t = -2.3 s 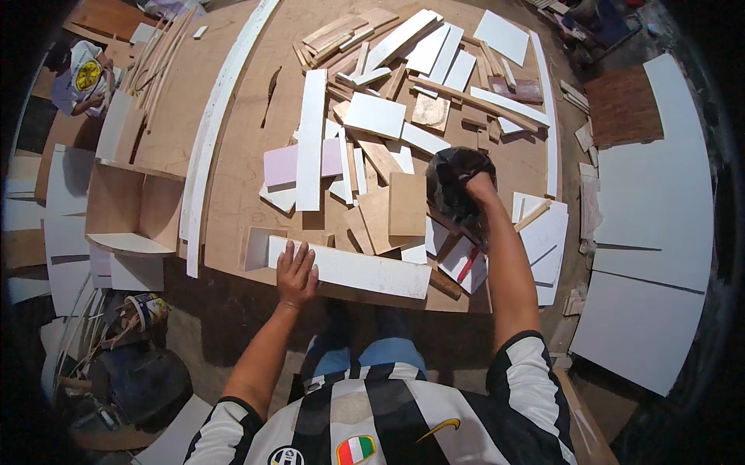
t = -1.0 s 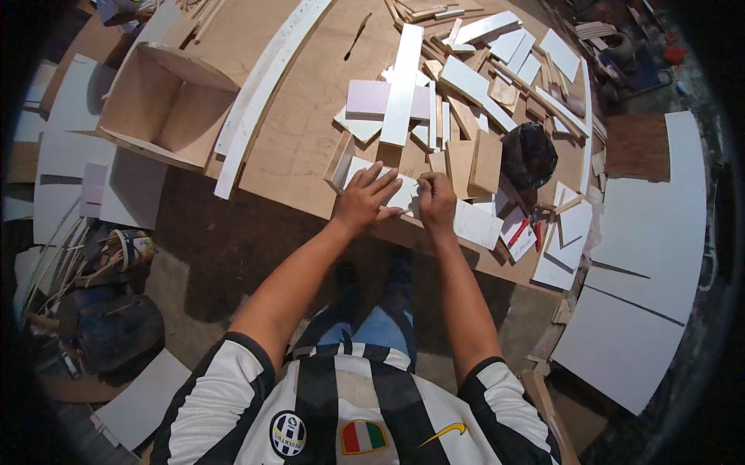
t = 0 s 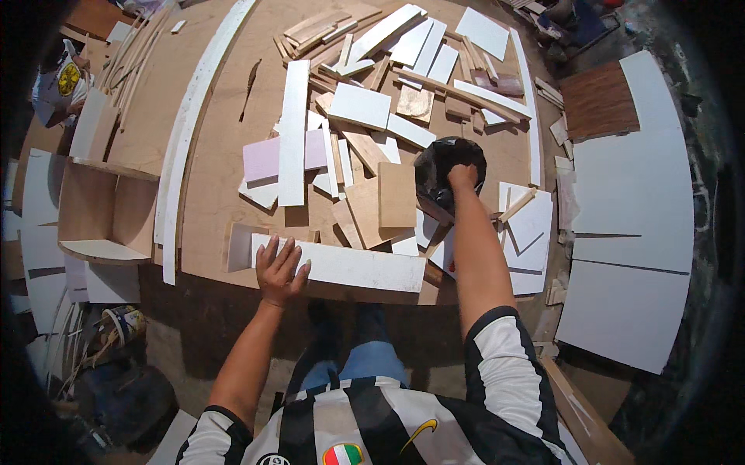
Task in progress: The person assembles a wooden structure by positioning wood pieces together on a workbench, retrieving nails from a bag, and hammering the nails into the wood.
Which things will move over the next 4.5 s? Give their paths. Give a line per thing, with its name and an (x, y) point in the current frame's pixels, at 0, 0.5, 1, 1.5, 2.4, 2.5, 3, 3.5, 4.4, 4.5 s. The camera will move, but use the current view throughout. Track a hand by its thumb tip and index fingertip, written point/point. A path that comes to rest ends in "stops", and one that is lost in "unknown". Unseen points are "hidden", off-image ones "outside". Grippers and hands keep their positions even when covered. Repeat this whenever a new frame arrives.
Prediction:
small metal nail: hidden hidden (450, 179) (367, 222) (323, 242) (324, 241) (317, 242) stops
left hand: (306, 263)/(299, 249) (307, 263)/(300, 248) (309, 261)/(302, 247) (316, 260)/(307, 244) (318, 256)/(311, 247) (319, 256)/(311, 245) (318, 255)/(310, 241) (316, 247)/(312, 241) (318, 248)/(313, 247) (317, 249)/(312, 248)
right hand: (454, 171)/(459, 165) (456, 176)/(463, 174) (452, 174)/(454, 170) (367, 228)/(369, 210) (327, 241)/(328, 237) (328, 239)/(330, 236) (323, 242)/(324, 238) (323, 246)/(321, 241) (469, 241)/(468, 239) (453, 247)/(455, 245)

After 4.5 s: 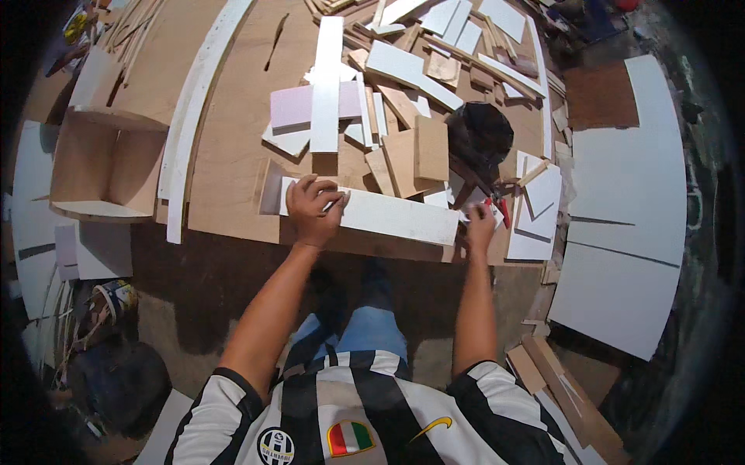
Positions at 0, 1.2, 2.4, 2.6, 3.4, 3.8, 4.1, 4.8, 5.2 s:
wooden-handled hammer: (463, 235) (474, 262) (370, 236) (366, 231) (376, 231) (374, 235) (364, 229) (360, 229) (371, 227)
left hand: (343, 199)/(338, 198) (345, 193)/(338, 193) (345, 195)/(340, 193) (344, 196)/(340, 193) (352, 202)/(335, 179) (348, 214)/(336, 182) stops
right hand: (470, 206)/(471, 205) (480, 290)/(489, 282) (376, 260)/(389, 230) (373, 257)/(384, 222) (384, 259)/(397, 225) (384, 260)/(397, 227) (377, 256)/(388, 222) (376, 257)/(383, 223) (380, 256)/(392, 223)

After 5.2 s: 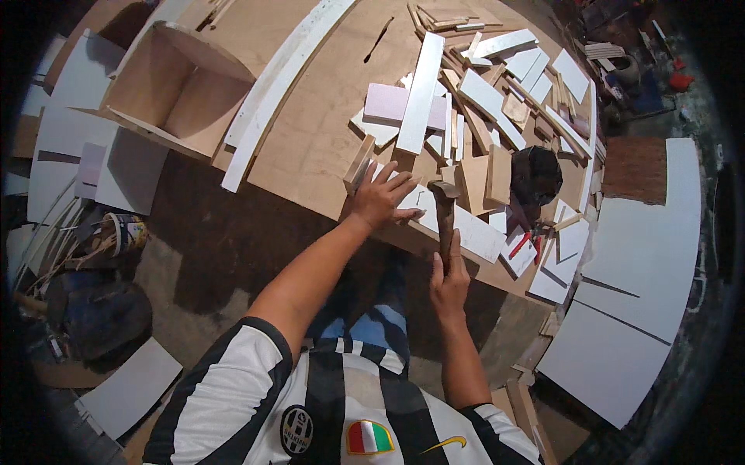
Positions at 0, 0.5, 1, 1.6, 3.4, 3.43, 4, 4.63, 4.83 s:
white-topped wooden frame assembly: (426, 209) (426, 209) (426, 209) (422, 205) (400, 188) stops
wooden-handled hammer: (445, 227) (441, 263) (479, 264) (460, 260) stops
small wooden divider block: hidden hidden (403, 222) (400, 220) (381, 205) stops
left hand: (417, 212)/(415, 180) (409, 204)/(411, 180) (400, 215)/(410, 179) (377, 199)/(410, 179) (356, 193)/(379, 164) stops
right hand: (436, 256)/(457, 230) (441, 285)/(451, 264) (455, 271)/(457, 264) (380, 224)/(392, 229) (369, 214)/(374, 212) stops

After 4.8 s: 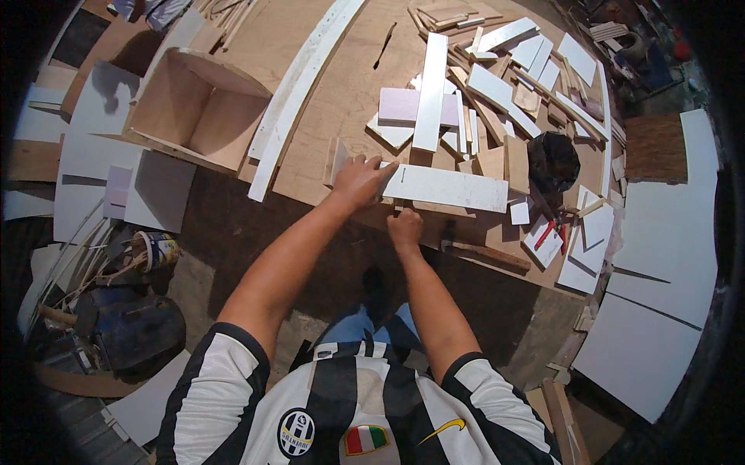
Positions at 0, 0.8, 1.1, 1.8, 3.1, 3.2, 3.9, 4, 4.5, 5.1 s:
wooden-handled hammer: (484, 252) (484, 252) (484, 252) (484, 252) (478, 258) (463, 257) (435, 201) (427, 203) (436, 201) (430, 197)
left hand: (376, 192)/(397, 163) (375, 192)/(396, 164) (377, 189)/(397, 162) (374, 189)/(397, 162) (396, 195)/(399, 161) stops
right hand: (393, 214)/(399, 216) (390, 219)/(410, 215) (390, 214)/(404, 213) (392, 213)/(404, 214) (474, 264)/(481, 253) (463, 266)/(470, 256) (435, 219)/(446, 189) stops

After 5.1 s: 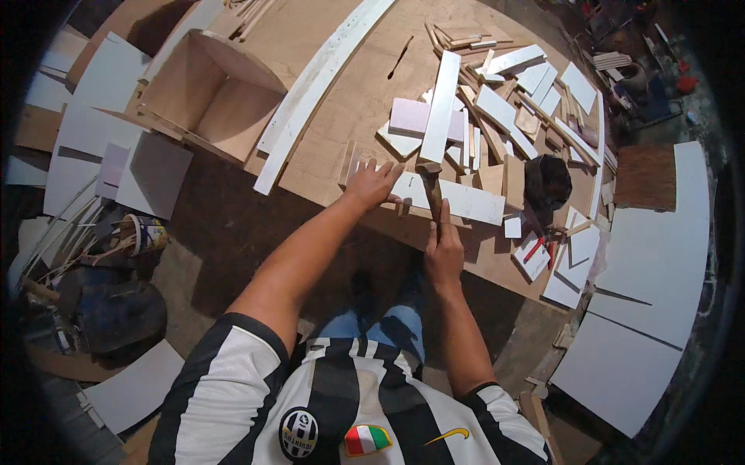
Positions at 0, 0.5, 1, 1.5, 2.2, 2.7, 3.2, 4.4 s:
wooden-handled hammer: (435, 205) (429, 206) (433, 208) (429, 201) (425, 205) (427, 203) (465, 258) (477, 269)
left hand: (399, 200)/(400, 165) (399, 201)/(400, 165) (395, 196)/(400, 165) (396, 199)/(400, 165) (396, 204)/(398, 168) (395, 198)/(397, 164) (405, 212)/(403, 173) (483, 222)/(479, 194)
right hand: (431, 225)/(448, 198) (429, 226)/(440, 200) (426, 227)/(443, 202) (427, 221)/(442, 192) (426, 226)/(437, 198) (426, 225)/(439, 197) (458, 263)/(465, 247) (492, 221)/(501, 211)

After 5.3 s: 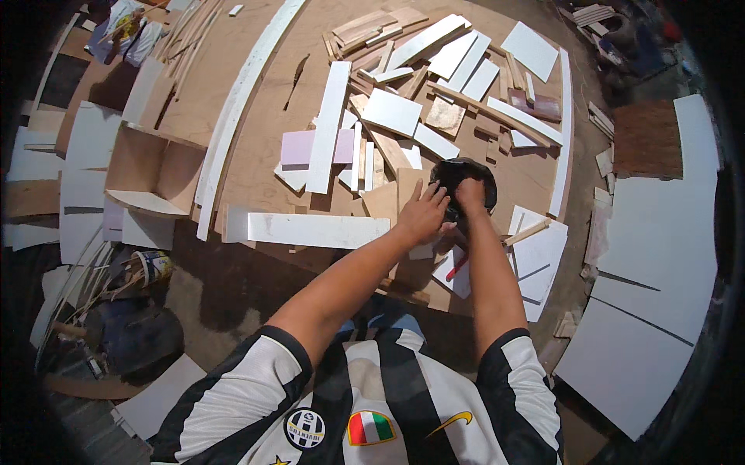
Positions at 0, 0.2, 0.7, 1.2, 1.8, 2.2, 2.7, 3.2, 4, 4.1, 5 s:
small metal nail: hidden hidden hidden hidden (452, 195) (455, 192) (460, 194) (333, 230) (301, 226) stops
right hand: (458, 187)/(459, 188) (454, 187)/(457, 187) (449, 187)/(453, 189) (442, 184)/(449, 186) (453, 193)/(453, 197) (457, 186)/(457, 188) (460, 193)/(461, 188) (334, 228)/(337, 223) (306, 225)/(308, 223) (305, 225)/(307, 223) (302, 231)/(304, 222)

